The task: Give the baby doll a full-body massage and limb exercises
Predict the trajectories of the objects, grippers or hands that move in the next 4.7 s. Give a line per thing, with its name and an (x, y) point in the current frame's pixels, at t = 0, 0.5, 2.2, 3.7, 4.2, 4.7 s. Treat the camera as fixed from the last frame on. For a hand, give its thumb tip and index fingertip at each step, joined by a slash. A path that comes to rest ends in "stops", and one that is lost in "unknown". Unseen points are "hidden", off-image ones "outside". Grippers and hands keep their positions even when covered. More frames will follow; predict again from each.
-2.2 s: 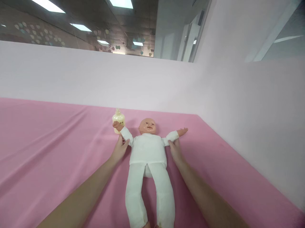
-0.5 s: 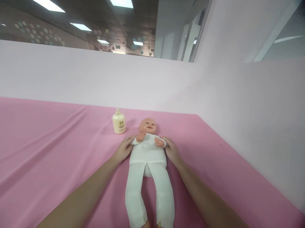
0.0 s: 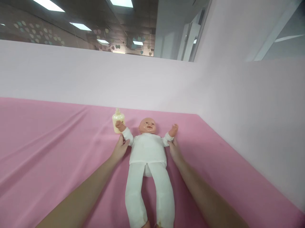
left hand: (130, 138)/(129, 133) (128, 137)/(128, 133) (131, 141)/(133, 135) (133, 143)/(138, 136) (128, 138)/(127, 133) (130, 139)/(128, 133)
right hand: (168, 141)/(168, 134) (171, 139)/(171, 131) (167, 141)/(165, 134) (165, 143)/(160, 137) unknown

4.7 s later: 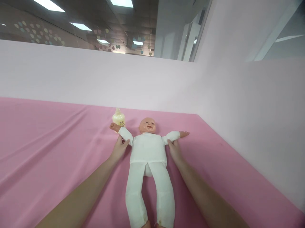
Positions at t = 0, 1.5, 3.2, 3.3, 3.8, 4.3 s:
left hand: (130, 138)/(128, 133) (132, 140)/(127, 132) (132, 142)/(134, 133) (131, 144)/(137, 135) (132, 142)/(132, 134) (131, 139)/(128, 135)
right hand: (168, 140)/(170, 134) (168, 141)/(176, 131) (166, 143)/(162, 136) (166, 144)/(160, 137) (166, 143)/(163, 135) (169, 140)/(169, 135)

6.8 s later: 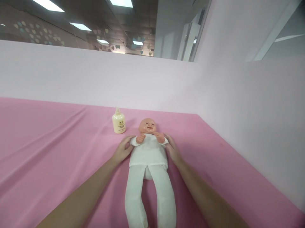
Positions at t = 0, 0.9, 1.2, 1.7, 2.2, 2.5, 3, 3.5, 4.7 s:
left hand: (134, 144)/(136, 136) (132, 141)/(131, 135) (132, 141)/(132, 134) (133, 142)/(133, 133) (134, 143)/(134, 133) (134, 142)/(130, 132) (133, 142)/(133, 134) (133, 143)/(132, 135) unknown
right hand: (165, 142)/(164, 134) (165, 141)/(172, 130) (165, 142)/(168, 132) (165, 142)/(166, 133) (165, 143)/(167, 133) stops

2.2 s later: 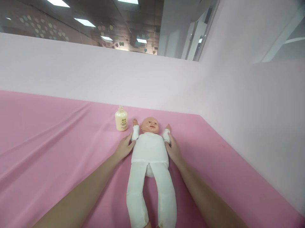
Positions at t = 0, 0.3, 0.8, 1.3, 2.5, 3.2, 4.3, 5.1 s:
right hand: (166, 142)/(168, 133) (166, 142)/(169, 134) (167, 141)/(168, 135) (167, 141)/(168, 134) (167, 143)/(169, 135) (168, 142)/(171, 144) (167, 142)/(167, 133) (167, 142)/(169, 133)

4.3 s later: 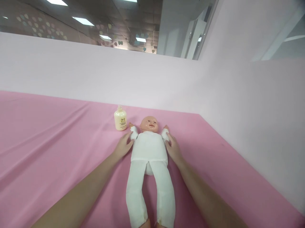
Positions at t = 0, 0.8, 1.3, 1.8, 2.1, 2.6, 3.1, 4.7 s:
left hand: (134, 139)/(133, 132) (134, 140)/(131, 130) (130, 143)/(132, 141) (134, 141)/(132, 140) (133, 138)/(131, 135) (133, 139)/(132, 132) (134, 138)/(130, 130) (134, 140)/(133, 138)

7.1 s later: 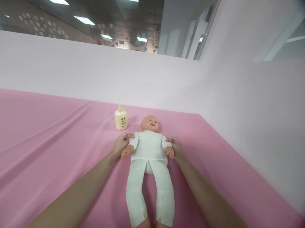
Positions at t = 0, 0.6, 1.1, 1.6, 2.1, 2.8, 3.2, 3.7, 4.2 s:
left hand: (130, 140)/(133, 135) (135, 139)/(134, 135) (134, 138)/(136, 135) (134, 139)/(133, 131) (135, 140)/(131, 128) (129, 141)/(132, 138) (134, 139)/(135, 136) (133, 137)/(132, 133) (134, 138)/(133, 133)
right hand: (168, 142)/(170, 142) (167, 139)/(169, 137) (167, 140)/(167, 133) (166, 141)/(167, 134) (166, 142)/(171, 133) unknown

